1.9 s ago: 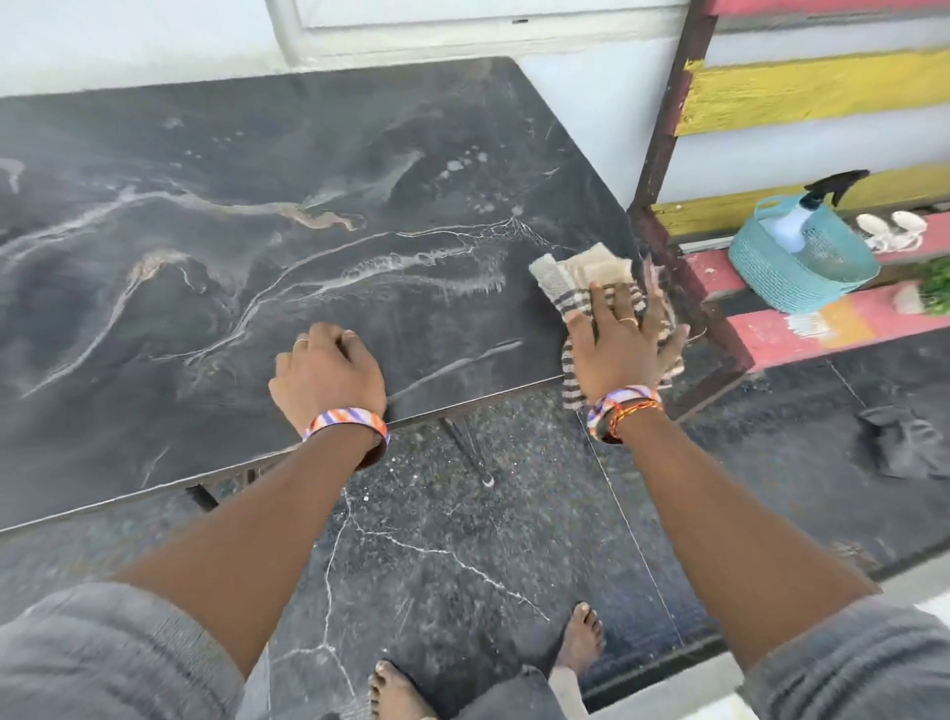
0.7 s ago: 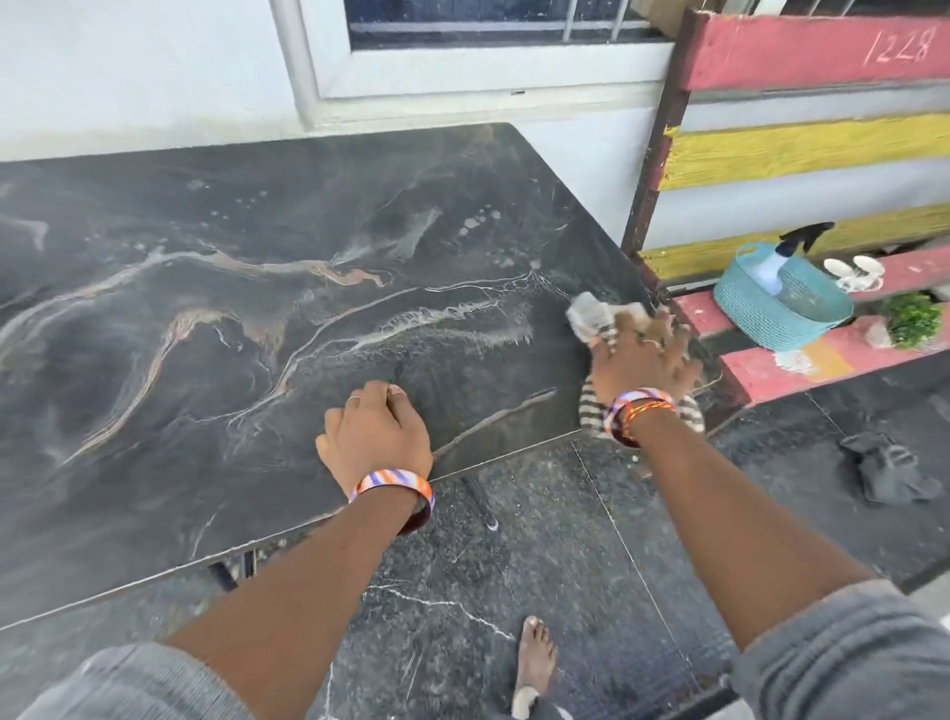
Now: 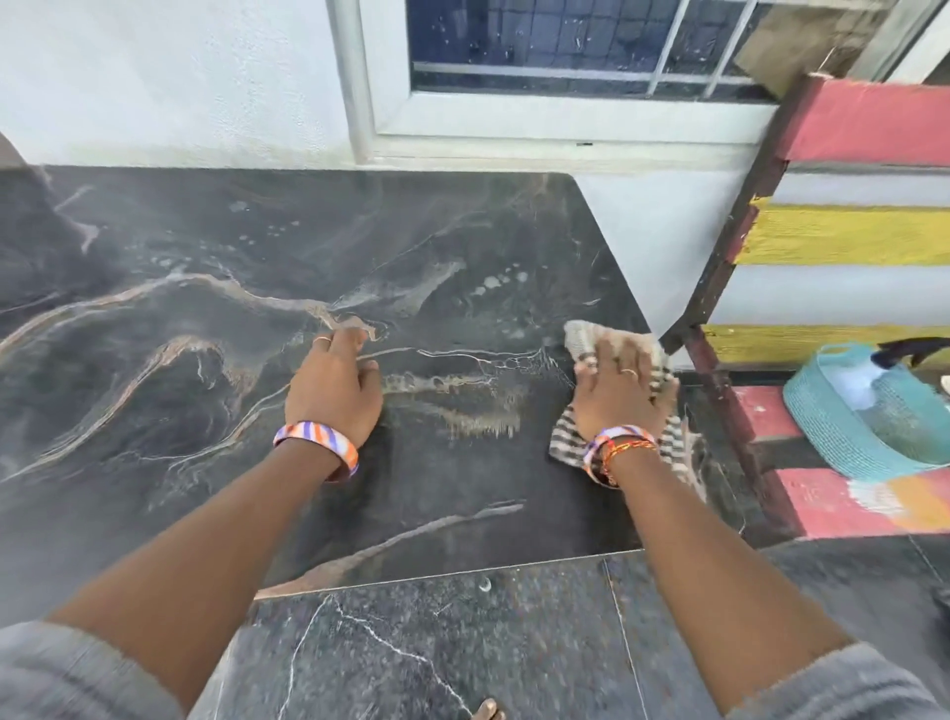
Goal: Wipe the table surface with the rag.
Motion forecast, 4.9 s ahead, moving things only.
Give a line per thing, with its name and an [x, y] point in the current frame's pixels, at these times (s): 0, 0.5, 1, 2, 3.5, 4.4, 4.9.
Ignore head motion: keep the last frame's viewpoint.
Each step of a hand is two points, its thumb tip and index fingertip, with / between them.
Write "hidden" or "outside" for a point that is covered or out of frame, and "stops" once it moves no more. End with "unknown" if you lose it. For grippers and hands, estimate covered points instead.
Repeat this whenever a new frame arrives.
checkered rag: [623, 401] [474, 383] [578, 303] [511, 270] [418, 214] [522, 193] [424, 204]
left hand: [362, 362]/[360, 333] [349, 321]/[360, 301] [359, 268]/[375, 266] [380, 209]/[380, 202] [368, 215]/[370, 203] stops
right hand: [587, 366]/[602, 336] [427, 364]/[418, 330] [554, 268]/[569, 251] [481, 246]/[478, 226] [400, 198]/[384, 179] [509, 174]/[505, 158] [409, 186]/[394, 169]

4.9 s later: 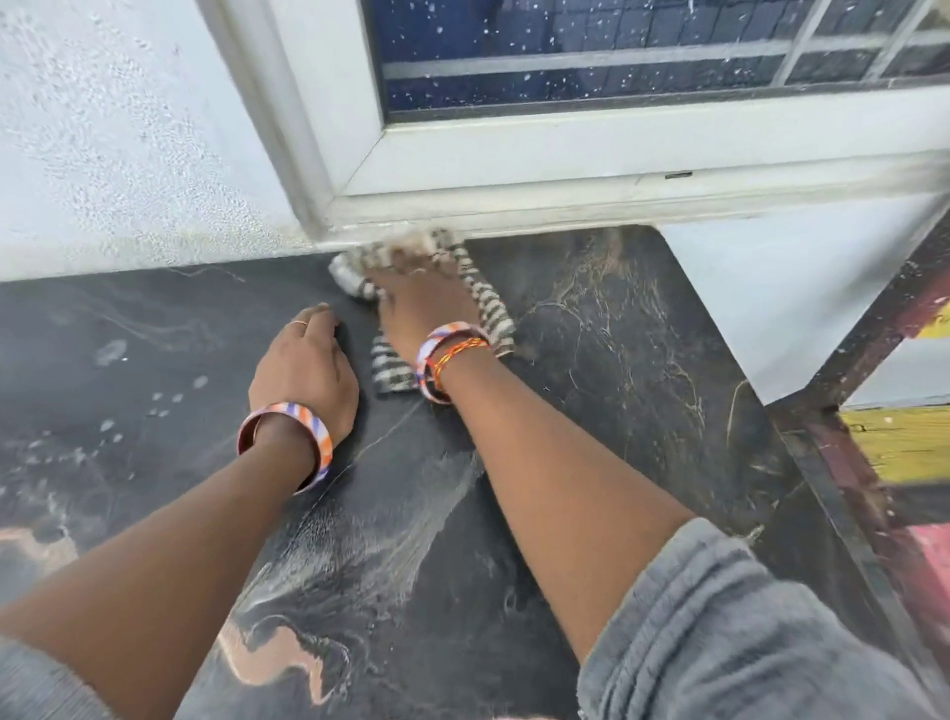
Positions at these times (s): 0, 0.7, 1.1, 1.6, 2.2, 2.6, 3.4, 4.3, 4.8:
checkered rag: [422, 309] [365, 315] [664, 465] [462, 588] outside outside outside outside [231, 680]
left hand: [327, 344]/[331, 315] [277, 358]/[285, 302] [287, 418]/[314, 374] [208, 531]/[264, 451] outside unknown
right hand: [394, 287]/[369, 254] [327, 312]/[312, 283] [642, 448]/[653, 392] [440, 574]/[437, 496] outside outside outside outside/[138, 648] [183, 664]/[210, 556]

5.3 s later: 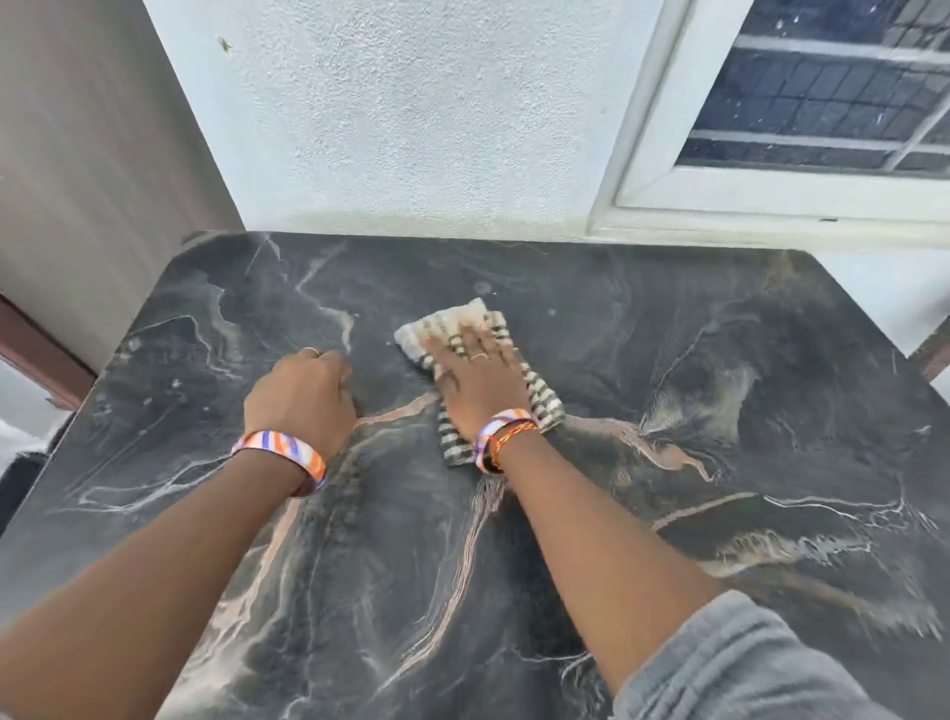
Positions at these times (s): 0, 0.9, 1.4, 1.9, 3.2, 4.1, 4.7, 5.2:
checkered rag: [477, 380] [575, 292] [623, 296] [487, 276] [276, 335] [165, 478] [445, 528] [208, 429]
left hand: [329, 377]/[340, 365] [387, 294]/[393, 278] [387, 283]/[398, 269] [391, 281]/[404, 277] [116, 318]/[142, 354] [48, 477]/[61, 475] outside/[2, 544] [15, 535]/outside
right hand: [446, 369]/[428, 328] [552, 275]/[555, 249] [607, 282]/[601, 250] [460, 259]/[450, 227] [253, 331]/[215, 315] [122, 489]/[69, 472] [402, 515]/[423, 462] [155, 422]/[167, 378]

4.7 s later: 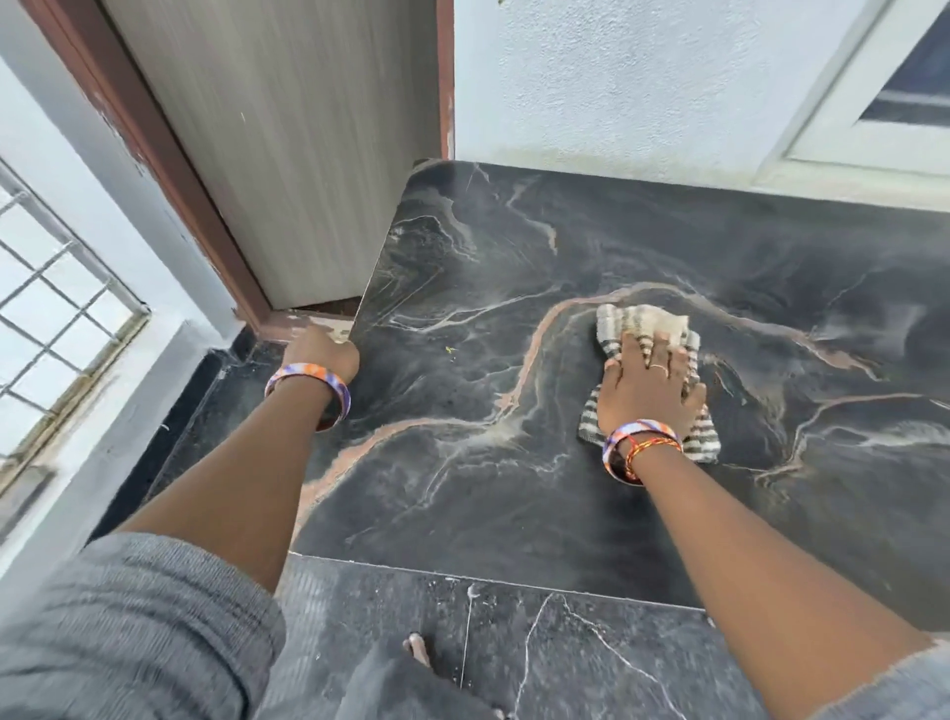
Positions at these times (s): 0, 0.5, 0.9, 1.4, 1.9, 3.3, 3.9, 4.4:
checkered rag: [649, 380] [462, 293] [413, 255] [376, 365] [446, 543] outside [854, 591] outside
left hand: [337, 347]/[331, 348] [343, 342]/[344, 345] [348, 354]/[345, 348] [306, 354]/[319, 368] [375, 432]/[385, 432] [634, 346]/[638, 349] [802, 445]/[803, 440] outside
right hand: [619, 363]/[629, 332] [430, 280]/[432, 254] [388, 249]/[377, 230] [335, 360]/[328, 336] [372, 574]/[388, 516] outside [826, 560]/[812, 502] outside

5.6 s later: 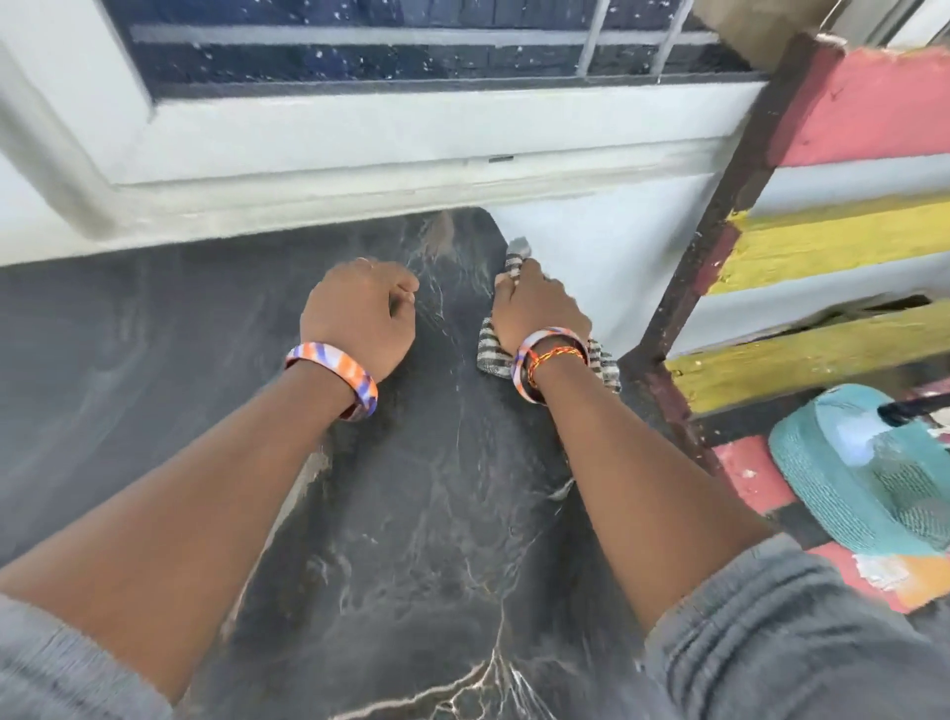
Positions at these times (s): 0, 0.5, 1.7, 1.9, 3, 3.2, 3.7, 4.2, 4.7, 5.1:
checkered rag: [534, 324] [479, 255] outside outside hidden hidden hidden hidden outside outside
left hand: [395, 291]/[413, 285] [363, 280]/[377, 273] outside outside unknown
right hand: [510, 276]/[528, 265] [476, 219]/[486, 189] outside outside unknown

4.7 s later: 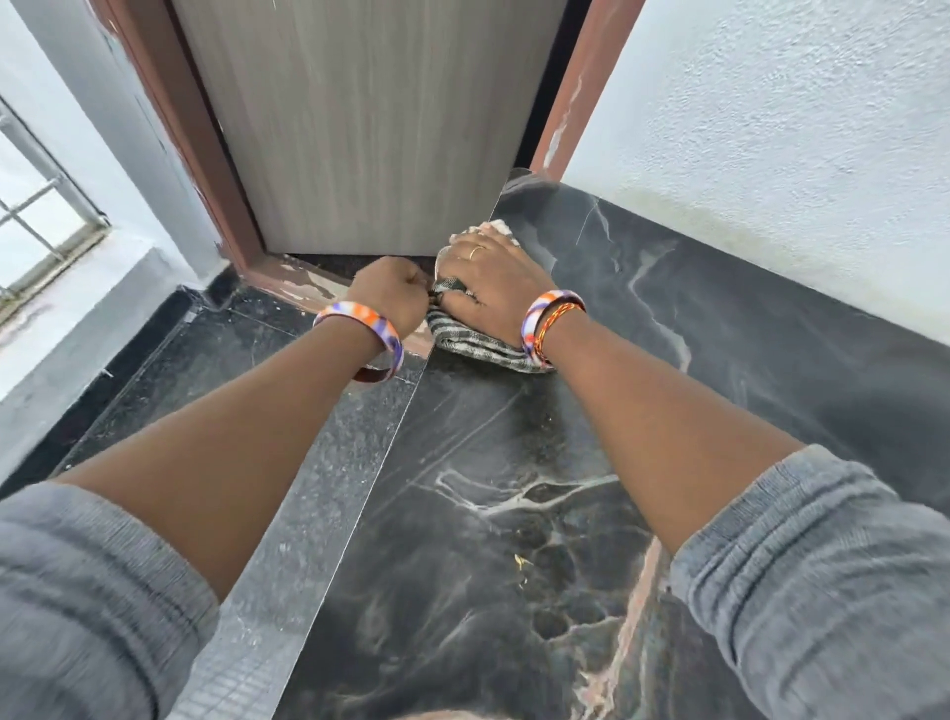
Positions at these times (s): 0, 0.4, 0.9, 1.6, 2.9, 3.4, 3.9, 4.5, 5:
checkered rag: [484, 304] [504, 222] [735, 345] [418, 607] outside outside [811, 385] outside outside
left hand: [411, 282]/[420, 300] [471, 216]/[463, 201] [536, 278]/[531, 261] [415, 441]/[425, 407] [673, 607]/[673, 559] [773, 424]/[759, 397] [801, 363]/[789, 329] outside outside
right hand: [438, 292]/[442, 283] [498, 203]/[493, 172] [725, 318]/[769, 312] [364, 615]/[377, 513] outside/[637, 642] outside [810, 373]/[800, 329] outside outside

